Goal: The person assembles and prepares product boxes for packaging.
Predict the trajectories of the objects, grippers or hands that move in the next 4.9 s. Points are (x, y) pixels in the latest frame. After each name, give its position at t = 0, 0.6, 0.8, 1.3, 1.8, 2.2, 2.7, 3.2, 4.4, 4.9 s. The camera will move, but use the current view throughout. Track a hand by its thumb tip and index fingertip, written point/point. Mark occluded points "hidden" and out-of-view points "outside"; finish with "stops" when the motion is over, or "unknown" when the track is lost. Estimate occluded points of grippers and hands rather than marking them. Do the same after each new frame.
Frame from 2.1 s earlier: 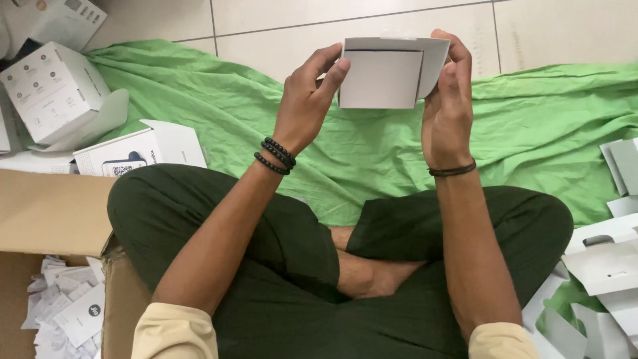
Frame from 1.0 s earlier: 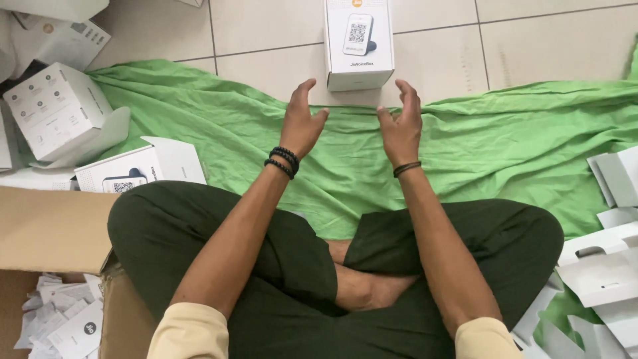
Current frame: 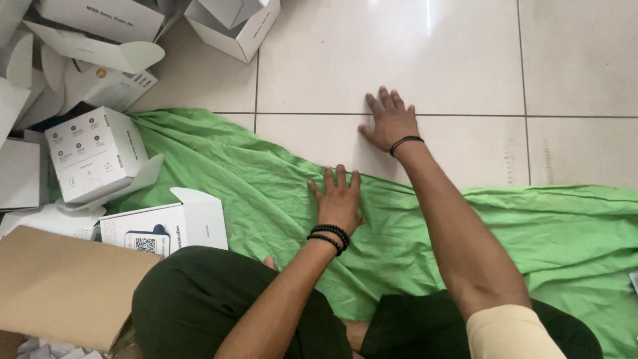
white JioVoiceBox product box: (234, 32) (234, 32) (234, 32) (248, 34) (330, 30) (413, 147) (415, 175) (400, 163) stops
white Jio warranty card: hidden hidden hidden hidden hidden hidden hidden outside (130, 339) (62, 337)
left hand: (358, 219)/(353, 172) (341, 166)/(330, 140) (296, 109)/(278, 82) (272, 71)/(259, 44) (310, 8)/(307, 17) (433, 197)/(422, 184) (411, 225)/(432, 212) (400, 219)/(406, 204) (134, 355)/(96, 334) (85, 357)/(72, 341)
right hand: (361, 128)/(370, 93) (366, 172)/(373, 149) (335, 174)/(340, 146) (329, 182)/(340, 159) (346, 167)/(347, 156) (452, 169)/(437, 156) (438, 198)/(447, 181) (429, 202)/(461, 179) (89, 338)/(86, 320) outside/(62, 336)

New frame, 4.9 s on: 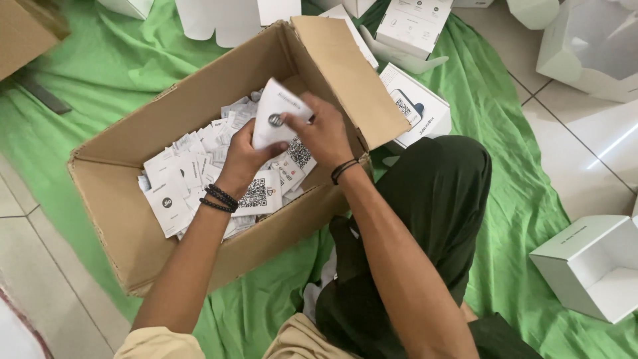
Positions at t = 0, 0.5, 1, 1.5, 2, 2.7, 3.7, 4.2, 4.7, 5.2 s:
white Jio warranty card: (278, 118) (300, 100) (297, 101) (301, 106) (282, 158) (327, 108) (637, 286) hidden hidden hidden
white JioVoiceBox leaflet: hidden hidden hidden (228, 112) (240, 109) (346, 61) (569, 264) (570, 278) stops
left hand: (285, 145)/(278, 127) (268, 187)/(270, 160) (262, 169)/(245, 136) (242, 112)/(236, 97) (251, 106)/(245, 88) (285, 116)/(277, 111) outside outside outside outside
right hand: (279, 126)/(289, 118) (321, 101)/(325, 75) (319, 96)/(324, 72) (321, 90)/(332, 74) (291, 128)/(297, 114) (371, 81)/(378, 63) outside outside outside outside

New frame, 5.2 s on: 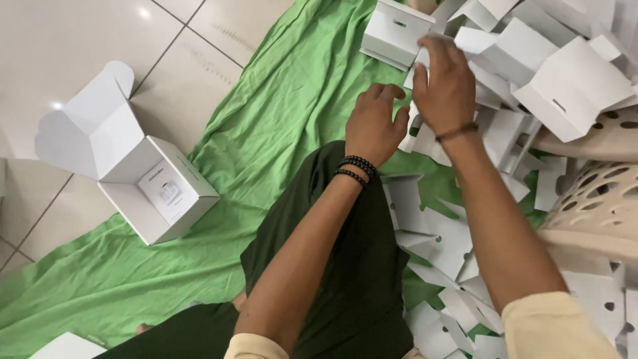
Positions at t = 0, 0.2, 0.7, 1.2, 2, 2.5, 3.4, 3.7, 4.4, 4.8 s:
white JioVoiceBox product box: (153, 185) (153, 185) (153, 185) (153, 185) (176, 177) (168, 184) (161, 185) stops
white slotted cardboard insert: (396, 34) (396, 34) (360, 60) (147, 147) (172, 172) (176, 179) (164, 184) stops
white cardboard insert with round holes: hidden hidden hidden hidden hidden hidden (582, 301) (582, 301) outside outside
left hand: (405, 108)/(401, 96) (398, 104)/(393, 93) (241, 107)/(238, 99) (96, 162)/(69, 150) (134, 174)/(136, 173) (137, 171)/(134, 173) (370, 179)/(363, 166) (523, 268)/(527, 247) (491, 248)/(494, 228) (527, 270)/(528, 244)
right hand: (418, 66)/(424, 42) (426, 36)/(422, 7) (348, 25)/(333, 29) (183, 157)/(178, 143) (196, 205)/(191, 198) (202, 205)/(200, 199) (377, 214)/(374, 203) (556, 263)/(616, 258) (580, 280)/outside outside

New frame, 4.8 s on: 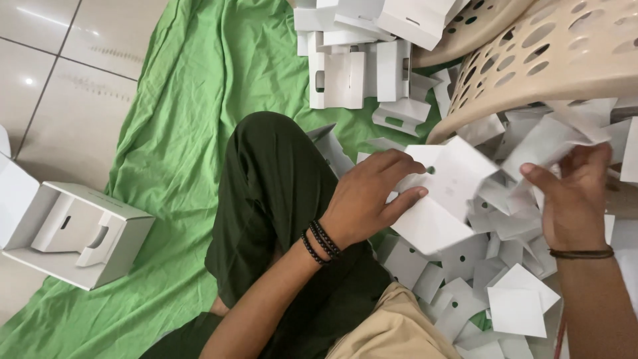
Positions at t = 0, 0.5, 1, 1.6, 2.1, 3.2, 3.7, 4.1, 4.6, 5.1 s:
white JioVoiceBox product box: (75, 233) (75, 233) (75, 233) (75, 233) (75, 233) (52, 251) (50, 250) (46, 252) (30, 258) (3, 265)
white cardboard insert with round holes: (553, 143) (340, 208) outside outside outside outside outside stops
left hand: (423, 193)/(420, 170) (358, 258)/(402, 274) outside (20, 312)/outside (31, 304)/outside (47, 244)/outside (76, 242)/(29, 237) (24, 265)/(5, 251) outside outside
right hand: (530, 173)/(566, 123) (400, 197)/(377, 136) outside outside (44, 261)/outside (89, 242)/(15, 207) (102, 237)/(36, 211) (99, 237)/(36, 207) (3, 212)/(7, 167) outside

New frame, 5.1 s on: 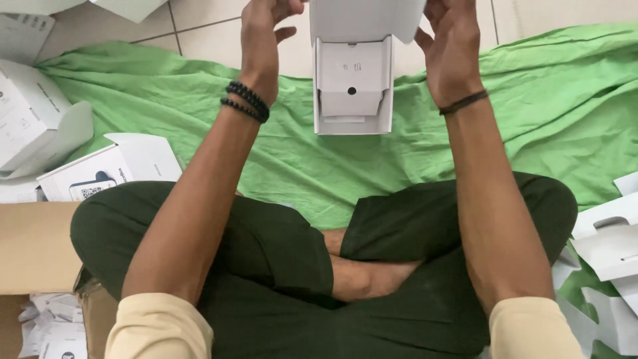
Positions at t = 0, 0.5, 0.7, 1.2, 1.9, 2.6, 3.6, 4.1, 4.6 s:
white JioVoiceBox product box: (353, 80) (354, 87) (348, 98) (360, 57) (369, 42) (364, 38) hidden hidden hidden
white JioVoiceBox product box: (130, 9) (130, 9) (130, 9) (130, 9) (130, 9) (130, 9) (130, 9) (130, 9) outside
left hand: outside/(291, 8) (287, 27)/(315, 44) (329, 85)/(303, 37) (300, 40)/(311, 61) (321, 42)/(316, 49) (339, 31)/outside (314, 114)/(297, 76) (298, 67)/(283, 59) outside
right hand: outside (445, 42)/(409, 36) (412, 56)/(397, 48) (435, 46)/(415, 35) (431, 44)/(423, 30) (397, 39)/(397, 9) (306, 26)/outside (314, 72)/(314, 23) (314, 69)/(314, 21)

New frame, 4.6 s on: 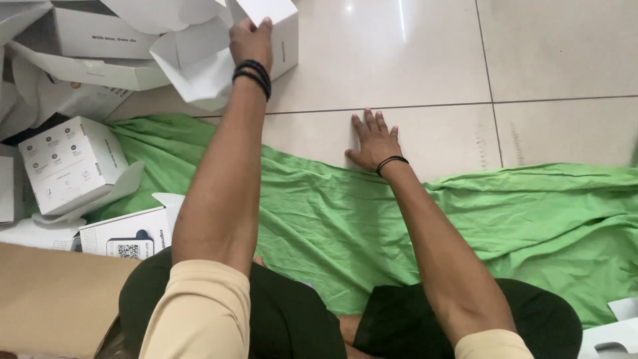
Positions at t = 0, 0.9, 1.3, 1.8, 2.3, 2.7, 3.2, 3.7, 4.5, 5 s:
white JioVoiceBox product box: (234, 54) (378, 187) stops
white guide leaflet with device drawing: hidden hidden hidden hidden hidden outside outside outside outside (206, 196)
small white sachet: hidden hidden hidden hidden hidden hidden hidden hidden outside (174, 187)
left hand: (270, 19)/(255, 24) (352, 230)/(353, 230) (356, 249)/(358, 239) outside (127, 358)/(103, 353) outside outside outside outside (170, 193)/(164, 192)
right hand: (348, 154)/(356, 114) (428, 212)/(435, 190) (396, 225)/(408, 200) outside outside outside outside outside outside (190, 197)/(202, 162)

